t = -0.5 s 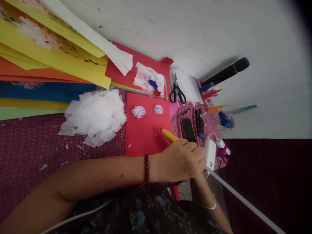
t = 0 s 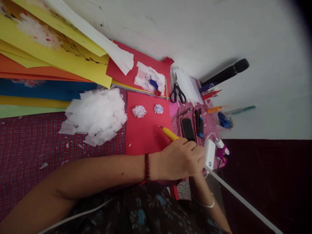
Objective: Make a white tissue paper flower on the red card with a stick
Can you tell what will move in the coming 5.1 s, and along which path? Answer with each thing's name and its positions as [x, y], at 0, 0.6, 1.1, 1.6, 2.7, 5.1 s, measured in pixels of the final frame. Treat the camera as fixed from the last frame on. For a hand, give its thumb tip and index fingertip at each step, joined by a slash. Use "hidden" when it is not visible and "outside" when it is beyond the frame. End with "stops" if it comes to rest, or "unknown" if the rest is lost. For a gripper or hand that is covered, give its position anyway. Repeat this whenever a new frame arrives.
yellow hot glue gun with glue stick: [172, 136] [172, 136] [172, 136] [171, 135] [171, 135] [193, 141]
left hand: [199, 159]/[194, 162] [198, 159]/[193, 161] [198, 159]/[194, 162] [197, 156]/[192, 159] [196, 156]/[191, 159] outside

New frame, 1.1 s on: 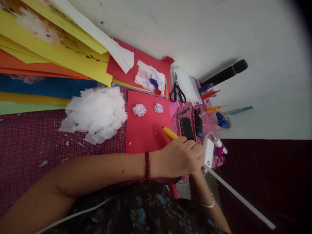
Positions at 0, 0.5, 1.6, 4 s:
yellow hot glue gun with glue stick: [172, 135] [171, 134] [170, 134] [193, 140]
left hand: [198, 157]/[193, 160] [197, 154]/[192, 157] [196, 154]/[191, 157] outside
right hand: [188, 144]/[181, 141] [187, 142]/[179, 139] [186, 141]/[178, 139] [187, 147]/[186, 150]

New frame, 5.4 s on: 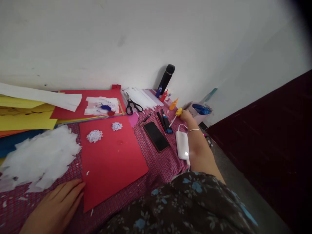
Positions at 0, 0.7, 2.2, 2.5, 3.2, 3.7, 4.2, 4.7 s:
thin wooden stick: [121, 107] [121, 107] hidden hidden [133, 110] [119, 142] [116, 152] [114, 156]
right hand: [178, 116]/[180, 114] [173, 110]/[173, 113] [121, 115]/[121, 110] [122, 113]/[122, 108] [131, 124]/[127, 119] [128, 134]/[125, 136] [109, 154]/[107, 160] [107, 158]/[107, 163]

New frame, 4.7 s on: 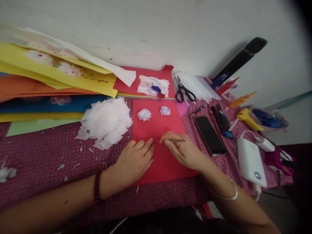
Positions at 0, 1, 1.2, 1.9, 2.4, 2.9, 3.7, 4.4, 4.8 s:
thin wooden stick: [170, 141] [175, 148] [195, 168] [191, 125] [179, 162] [167, 197] [171, 139] [192, 147] [177, 146]
left hand: [153, 157]/[154, 147] [144, 156]/[153, 148] [144, 156]/[152, 150] [147, 155]/[152, 149] [145, 154]/[151, 149] [143, 149]/[148, 148] [144, 149]/[149, 147] [143, 149]/[149, 147] [142, 156]/[149, 151]
right hand: [164, 141]/[160, 146] [171, 159]/[165, 152] [188, 156]/[178, 156] [184, 122]/[177, 123] [171, 157]/[165, 161] [156, 193]/[152, 200] [168, 142]/[163, 138] [190, 137]/[192, 156] [181, 132]/[181, 151]

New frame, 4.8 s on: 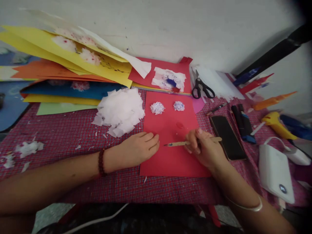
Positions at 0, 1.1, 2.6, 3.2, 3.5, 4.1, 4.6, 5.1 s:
thin wooden stick: [192, 142] [189, 140] [177, 159] [212, 139] [198, 143] [200, 121] [198, 123] [202, 136]
small white tissue paper piece: hidden hidden [164, 160] [163, 178] hidden hidden hidden hidden
left hand: [152, 148]/[159, 145] [133, 105]/[131, 107] [163, 159]/[161, 160] [162, 177]/[155, 180] [161, 169]/[148, 173] [156, 162]/[149, 166] stops
right hand: [197, 128]/[196, 149] [192, 126]/[193, 143] [166, 164]/[169, 164] [213, 130]/[201, 143] [192, 135]/[188, 143] [198, 124]/[197, 121] [200, 123]/[194, 125] [203, 134]/[196, 141]

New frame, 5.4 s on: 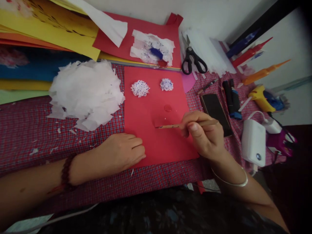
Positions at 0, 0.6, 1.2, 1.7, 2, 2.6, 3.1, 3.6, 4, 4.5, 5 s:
thin wooden stick: [187, 125] [190, 125] [193, 122] [191, 121] [190, 121] [191, 123] [183, 111] [192, 106] [192, 110] [195, 116] [222, 93]
small white tissue paper piece: hidden hidden hidden hidden hidden [133, 150] [166, 128] [179, 119] [185, 122] [182, 123] [166, 65]
right hand: [190, 124]/[181, 133] [192, 122]/[183, 131] [194, 119]/[184, 129] [192, 118]/[184, 127] [191, 117]/[185, 128] [187, 120]/[180, 129] [180, 118]/[180, 118] [185, 116]/[193, 112] [185, 121]/[190, 116] [183, 125]/[189, 122] [216, 95]/[214, 91]

